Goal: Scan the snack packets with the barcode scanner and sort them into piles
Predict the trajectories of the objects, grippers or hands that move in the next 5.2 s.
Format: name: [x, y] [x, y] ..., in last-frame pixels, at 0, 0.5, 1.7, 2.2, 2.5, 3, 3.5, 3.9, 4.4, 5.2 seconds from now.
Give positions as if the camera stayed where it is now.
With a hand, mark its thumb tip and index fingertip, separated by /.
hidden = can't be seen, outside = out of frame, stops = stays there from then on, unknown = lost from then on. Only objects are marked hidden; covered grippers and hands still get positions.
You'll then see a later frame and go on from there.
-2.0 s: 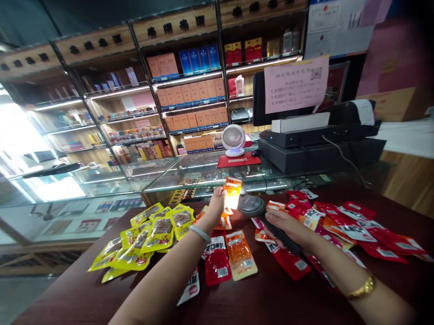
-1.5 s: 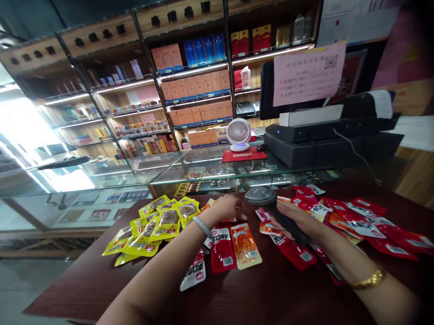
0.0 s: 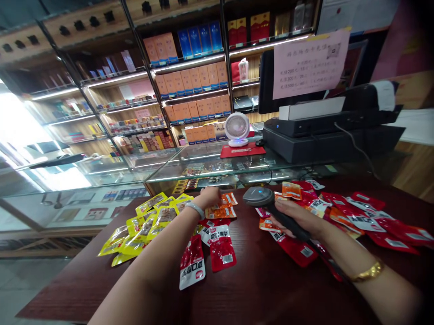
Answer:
black barcode scanner: [267, 204] [262, 211] [254, 217] [244, 252] [260, 256] [260, 255] [254, 257] [254, 255] [245, 257] [242, 253]
orange snack packet: [227, 200] [237, 192] hidden hidden hidden hidden hidden hidden hidden hidden
orange snack packet: [221, 212] [221, 212] [220, 199] [210, 195] [224, 201] [224, 201] [224, 201] [224, 201] [224, 201] hidden
red and white snack packet: hidden hidden hidden hidden hidden hidden [207, 199] [206, 200] [206, 197] [226, 203]
left hand: [224, 205]/[220, 198] [230, 186]/[227, 189] [218, 196]/[220, 197] [217, 198]/[219, 199] [236, 216]/[240, 209] [224, 218]/[220, 211] [218, 205]/[213, 202] [214, 213]/[208, 208] [215, 209]/[211, 208] [222, 205]/[224, 201]
right hand: [272, 202]/[270, 213] [269, 209]/[263, 219] [258, 217]/[256, 226] [242, 259]/[244, 271] [260, 266]/[256, 280] [264, 263]/[256, 276] [256, 265]/[252, 271] [258, 263]/[252, 271] [244, 263]/[242, 271] [243, 259]/[240, 270]

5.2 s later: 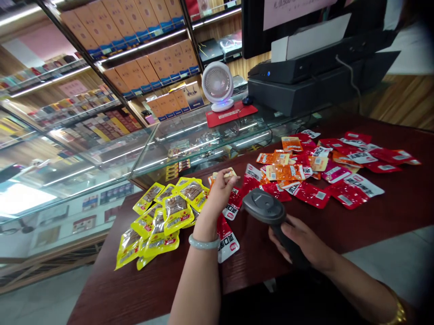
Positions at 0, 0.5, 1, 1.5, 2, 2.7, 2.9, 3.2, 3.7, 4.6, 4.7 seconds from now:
black barcode scanner: [273, 218] [274, 216] [277, 212] [277, 212] [277, 212] [280, 213] [278, 214] [277, 214] [278, 212] [282, 212] [281, 214]
red and white snack packet: [233, 202] [236, 196] [237, 190] [261, 224] stops
orange snack packet: hidden [227, 175] [227, 175] [224, 177] [236, 184] [253, 172] [268, 164] stops
orange snack packet: hidden hidden hidden hidden [221, 176] [221, 176] [224, 175] [228, 177] [235, 183] [241, 203] [241, 203]
left hand: [232, 179]/[231, 174] [237, 193]/[226, 192] [235, 191]/[228, 187] [223, 184]/[213, 177] [235, 191]/[226, 185] [244, 190]/[240, 179] [224, 182]/[216, 171] [227, 183]/[223, 177] [231, 188]/[224, 185] [241, 184]/[237, 168] [237, 189]/[233, 176]
right hand: [279, 224]/[273, 232] [281, 221]/[271, 227] [286, 219]/[275, 225] [285, 219]/[277, 227] [284, 217]/[276, 226] [287, 219]/[278, 228] [285, 220]/[277, 228] [285, 221]/[276, 228] [285, 219]/[277, 230] [290, 221]/[279, 228] [289, 221]/[279, 228]

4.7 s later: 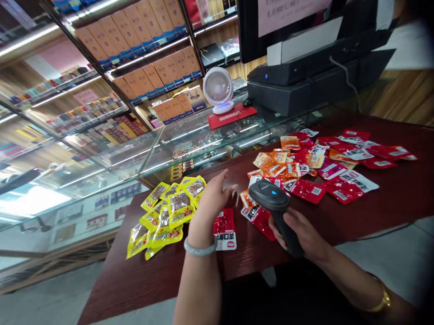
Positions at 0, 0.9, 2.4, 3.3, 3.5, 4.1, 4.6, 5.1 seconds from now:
black barcode scanner: [275, 207] [264, 203] [260, 214] [265, 210] [263, 209] [256, 218] [257, 219] [252, 224]
red and white snack packet: [225, 230] [227, 215] [264, 182] stops
yellow snack packet: [196, 189] [196, 189] [196, 189] [222, 195] [231, 194] [221, 196] stops
yellow snack packet: [180, 207] [180, 207] [180, 207] [180, 207] [180, 207] [200, 216] [203, 221] [203, 191]
left hand: [235, 186]/[232, 173] [223, 218]/[217, 219] [212, 200]/[204, 188] [223, 199]/[216, 196] [229, 194]/[223, 186] [202, 206]/[197, 203] [211, 207]/[204, 203] [200, 188]/[194, 194]
right hand: [281, 213]/[274, 220] [268, 209]/[266, 224] [264, 218]/[263, 227] [272, 212]/[268, 224] [269, 214]/[266, 225] [260, 223]/[258, 231] [262, 223]/[261, 232] [256, 230]/[257, 237]

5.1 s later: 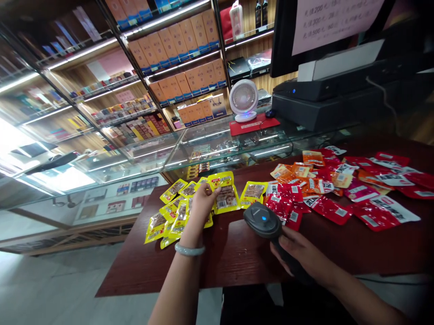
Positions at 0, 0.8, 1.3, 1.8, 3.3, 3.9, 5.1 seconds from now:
black barcode scanner: [271, 231] [268, 229] [267, 230] [273, 222] [268, 227] [267, 230] [278, 219]
yellow snack packet: [224, 191] [270, 183] [270, 183] [270, 183] hidden hidden hidden
yellow snack packet: [229, 213] [229, 213] [228, 211] [251, 188] [285, 185] stops
yellow snack packet: hidden hidden [208, 192] [208, 192] hidden [255, 173] [255, 173]
yellow snack packet: hidden hidden hidden hidden hidden [195, 194] [238, 193]
left hand: [219, 189]/[212, 194] [232, 198]/[226, 190] [222, 212]/[214, 206] [244, 200]/[238, 191] unknown
right hand: [276, 237]/[275, 246] [272, 234]/[269, 238] [273, 236]/[270, 242] [280, 228]/[273, 235] [274, 234]/[270, 239] [274, 237]/[265, 236] [285, 225]/[280, 233]

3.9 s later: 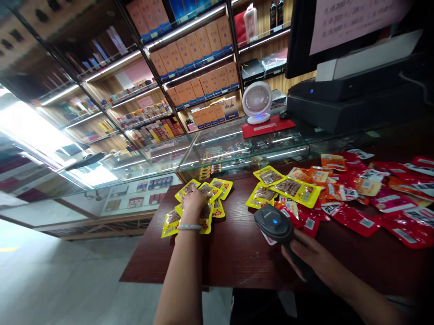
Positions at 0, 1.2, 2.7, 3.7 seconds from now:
black barcode scanner: [281, 235] [293, 224] [291, 233] [275, 237]
yellow snack packet: [207, 194] [251, 195] [290, 211] [290, 211]
yellow snack packet: hidden [219, 188] [230, 200] [241, 194]
left hand: [209, 194]/[193, 186] [248, 196]/[246, 194] [232, 192]/[229, 187] [234, 189]/[229, 197]
right hand: [288, 241]/[278, 240] [300, 230]/[295, 238] [298, 241]/[289, 241] [281, 242]/[272, 244]

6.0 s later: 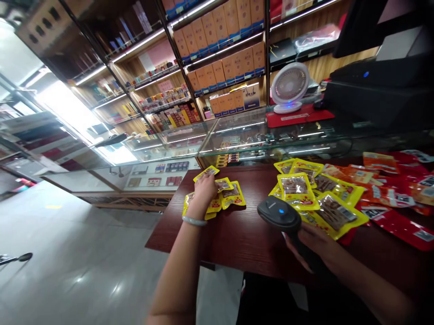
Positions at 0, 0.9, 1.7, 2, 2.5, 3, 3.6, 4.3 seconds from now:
black barcode scanner: [292, 224] [287, 213] [282, 221] [280, 224] [283, 223] [281, 221] [275, 226] [274, 217]
yellow snack packet: [221, 187] [244, 182] [260, 181] stops
yellow snack packet: [233, 195] [233, 195] [233, 195] [238, 201] [247, 208] [277, 186] stops
yellow snack packet: hidden hidden hidden hidden [210, 195] [210, 195] [215, 199] [259, 199]
left hand: [221, 186]/[218, 179] [240, 188]/[235, 176] [235, 193]/[226, 186] [238, 198]/[227, 189] [235, 192]/[237, 189] [242, 180]/[242, 174] [217, 193]/[206, 191] [248, 188]/[243, 182]

